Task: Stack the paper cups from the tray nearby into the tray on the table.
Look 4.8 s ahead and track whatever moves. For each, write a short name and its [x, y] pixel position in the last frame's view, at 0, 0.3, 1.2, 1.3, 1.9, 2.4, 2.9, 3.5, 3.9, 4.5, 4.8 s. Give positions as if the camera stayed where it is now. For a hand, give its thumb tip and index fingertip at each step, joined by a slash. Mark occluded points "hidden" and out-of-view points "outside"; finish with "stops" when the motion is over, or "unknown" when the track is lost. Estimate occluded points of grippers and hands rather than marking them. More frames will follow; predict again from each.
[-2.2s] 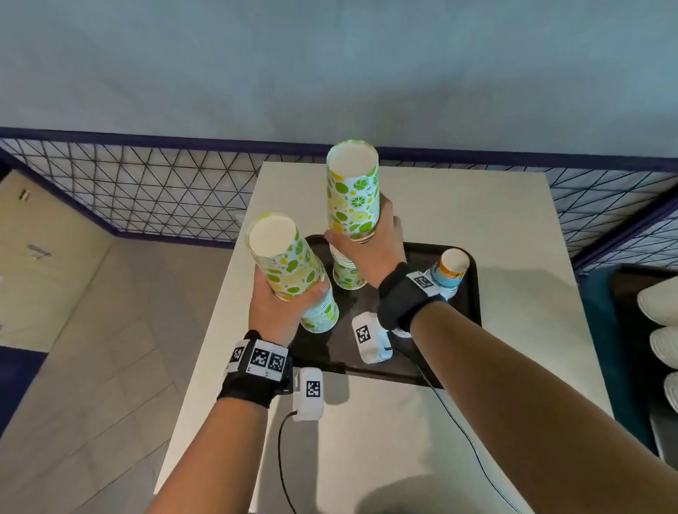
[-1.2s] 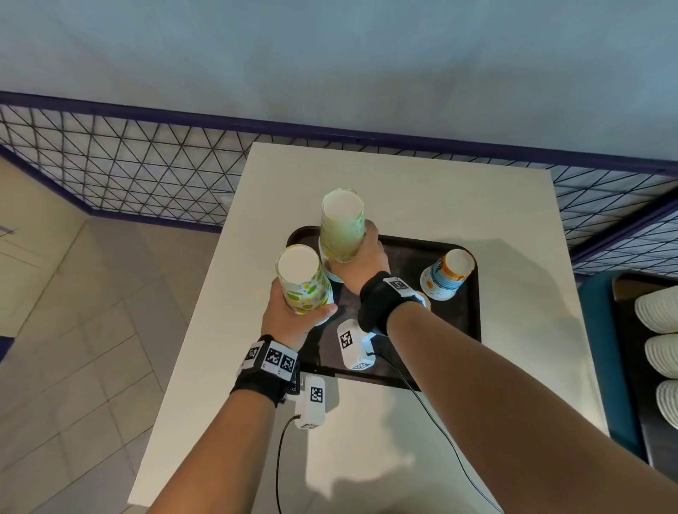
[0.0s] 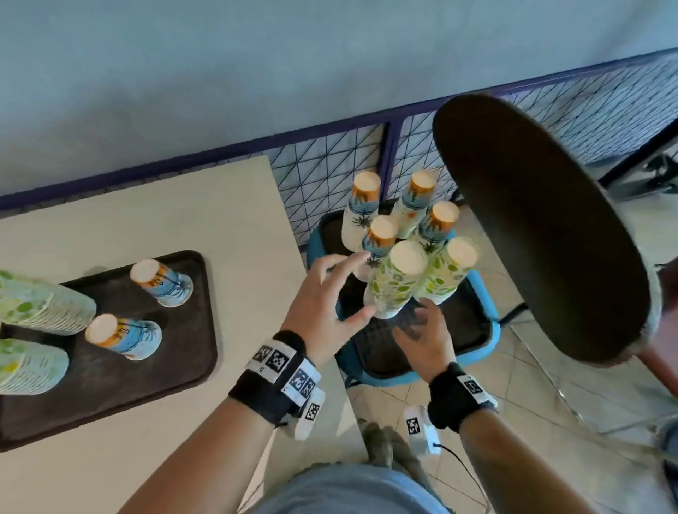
green citrus-print cup stack: [394, 280] [396, 273] [381, 278] [374, 279] [353, 279] [349, 284] [280, 302] outside outside outside outside
green citrus-print cup stack: [446, 271] [446, 271] [446, 271] [446, 271] [447, 269] [440, 269] [407, 287] [110, 283] outside outside outside
left hand: [370, 310]/[363, 254] [425, 292]/[416, 258] [403, 316]/[369, 258] [403, 322]/[378, 274] [391, 312]/[371, 276] [388, 321]/[367, 281] [315, 340]/[294, 298] outside outside outside outside
right hand: [393, 333]/[416, 304] [373, 313]/[413, 280] [369, 322]/[390, 275] [364, 326]/[382, 278] [427, 281]/[466, 266] [419, 286]/[453, 260] [383, 307]/[409, 285] [73, 325]/[121, 280] outside outside outside

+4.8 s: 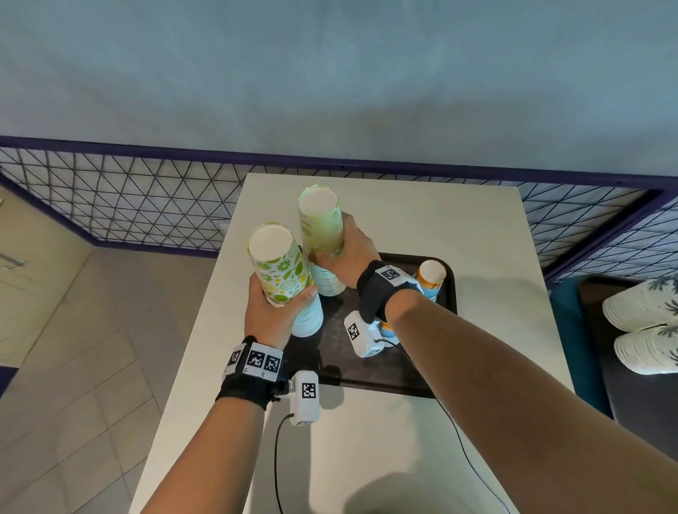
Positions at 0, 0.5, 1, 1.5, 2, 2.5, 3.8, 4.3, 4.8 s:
blue-orange palm-print cup stack: [648, 350] [648, 350] [648, 350] [667, 339] [659, 341] outside outside [553, 381] [403, 306]
blue-orange palm-print cup stack: outside outside outside outside outside outside outside [676, 392] [506, 268]
left hand: [316, 289]/[280, 266] [327, 346]/[280, 322] [628, 398]/[636, 355] outside outside outside outside [631, 433]/[581, 388] [462, 341]/[409, 293]
right hand: [309, 254]/[334, 218] [444, 278]/[450, 247] outside outside [661, 366]/outside outside outside [645, 413]/[647, 383] [476, 297]/[490, 269]

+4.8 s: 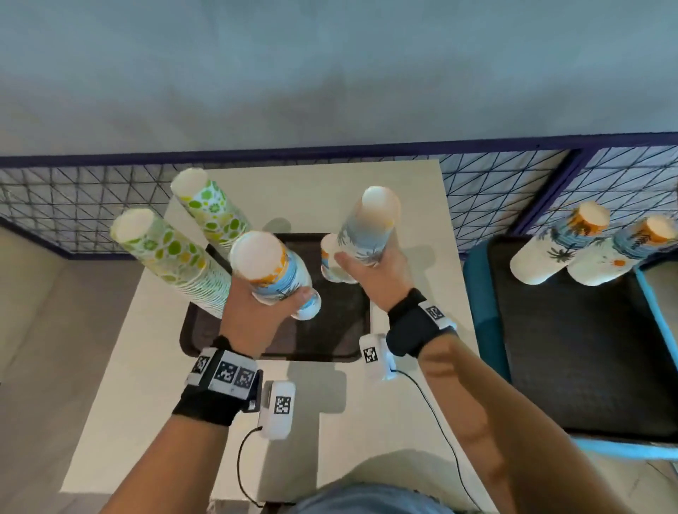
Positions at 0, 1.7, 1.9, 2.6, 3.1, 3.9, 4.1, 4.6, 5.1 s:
blue-orange palm-print cup stack: [272, 271] [293, 288] stops
blue-orange palm-print cup stack: [368, 228] [330, 249] stops
blue-orange palm-print cup stack: [558, 244] [558, 244] [558, 244] [562, 237] [575, 251] [545, 248] [539, 251] [502, 267] [345, 249]
blue-orange palm-print cup stack: [622, 250] [622, 250] [622, 250] [622, 250] [622, 250] [626, 248] [614, 244] [600, 258] [432, 222]
left hand: [310, 295]/[280, 260] [419, 356]/[400, 330] [497, 312]/[487, 276] [600, 254]/[594, 212] [605, 275]/[544, 217] [589, 280]/[551, 248] [583, 281]/[543, 250] [544, 299]/[513, 267] [388, 287]/[354, 250]
right hand: [338, 257]/[364, 232] [537, 336]/[568, 311] [557, 313]/[590, 290] [530, 261]/[555, 237] [546, 279]/[568, 248] [601, 253]/[642, 244] [589, 253]/[622, 244] [574, 274]/[600, 257] [398, 255]/[419, 231]

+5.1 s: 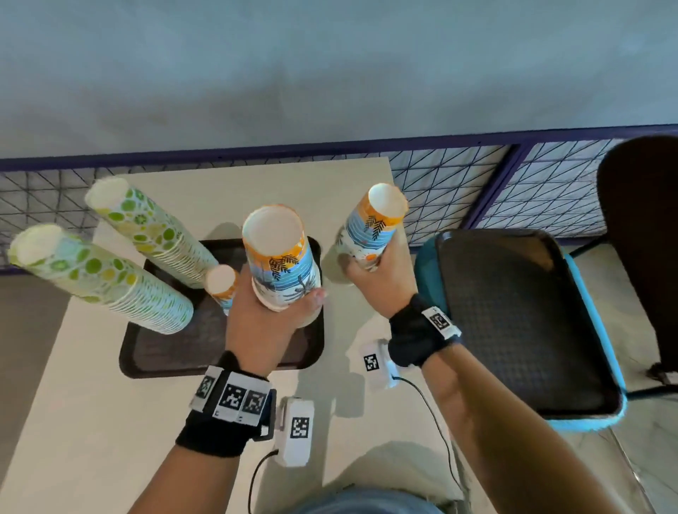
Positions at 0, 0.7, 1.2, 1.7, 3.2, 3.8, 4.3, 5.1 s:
green citrus-print cup stack: [157, 305] [157, 305] [157, 305] [157, 305] [157, 305] [157, 305] [147, 312] [109, 320]
green citrus-print cup stack: [188, 261] [188, 261] [188, 261] [188, 261] [188, 261] [188, 261] [185, 268] [170, 299]
green citrus-print cup stack: [74, 265] [74, 265] [74, 265] [74, 265] [74, 265] [74, 265] [83, 265] [11, 271]
green citrus-print cup stack: [133, 216] [133, 216] [133, 216] [133, 216] [133, 216] [133, 216] [140, 217] [144, 249]
blue-orange palm-print cup stack: [224, 287] [224, 287] [224, 287] [246, 317] [250, 294] stops
blue-orange palm-print cup stack: [277, 255] [277, 255] [277, 255] [280, 271] [296, 292] stops
blue-orange palm-print cup stack: [281, 258] [208, 246] [216, 267] [220, 268] [199, 244] stops
blue-orange palm-print cup stack: [372, 225] [267, 207] [266, 220] [267, 220] [274, 245] stops
left hand: [326, 295]/[290, 259] [237, 277]/[216, 253] [244, 296]/[210, 253] [243, 297]/[220, 256] [225, 292]/[161, 245] [65, 283]/outside [81, 274]/[31, 201] [73, 282]/[35, 228]
right hand: [339, 259]/[361, 234] [246, 239]/[279, 215] [248, 247]/[285, 206] [252, 247]/[277, 215] [261, 276]/[299, 220] [94, 232]/[85, 162] [112, 219]/[88, 166] [122, 251]/[103, 200]

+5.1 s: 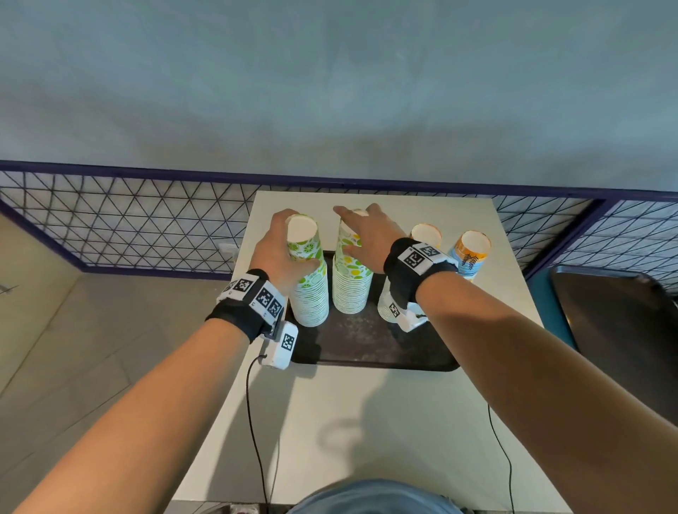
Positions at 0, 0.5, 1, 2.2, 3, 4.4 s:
green citrus-print cup stack: [309, 303] [311, 293] [318, 286] [318, 286] [318, 286] hidden
green citrus-print cup stack: [304, 246] [307, 237] [324, 234] stops
green citrus-print cup stack: [352, 246] [356, 247] [357, 250] [379, 253] [417, 233] [417, 233]
blue-orange palm-print cup stack: [389, 304] [389, 304] [389, 304] [389, 304] [401, 296] [409, 294]
blue-orange palm-print cup stack: [425, 236] [425, 236] [425, 236] [425, 236] [419, 251] [417, 251]
left hand: [316, 263]/[297, 218] [316, 253]/[299, 207] [350, 227]/[324, 170] [386, 243]/[375, 210] [420, 251]/[424, 234] [385, 247]/[371, 203]
right hand: [347, 244]/[339, 203] [352, 251]/[344, 206] [352, 240]/[367, 183] [404, 248]/[409, 213] [460, 264]/[460, 224] [453, 264]/[462, 221]

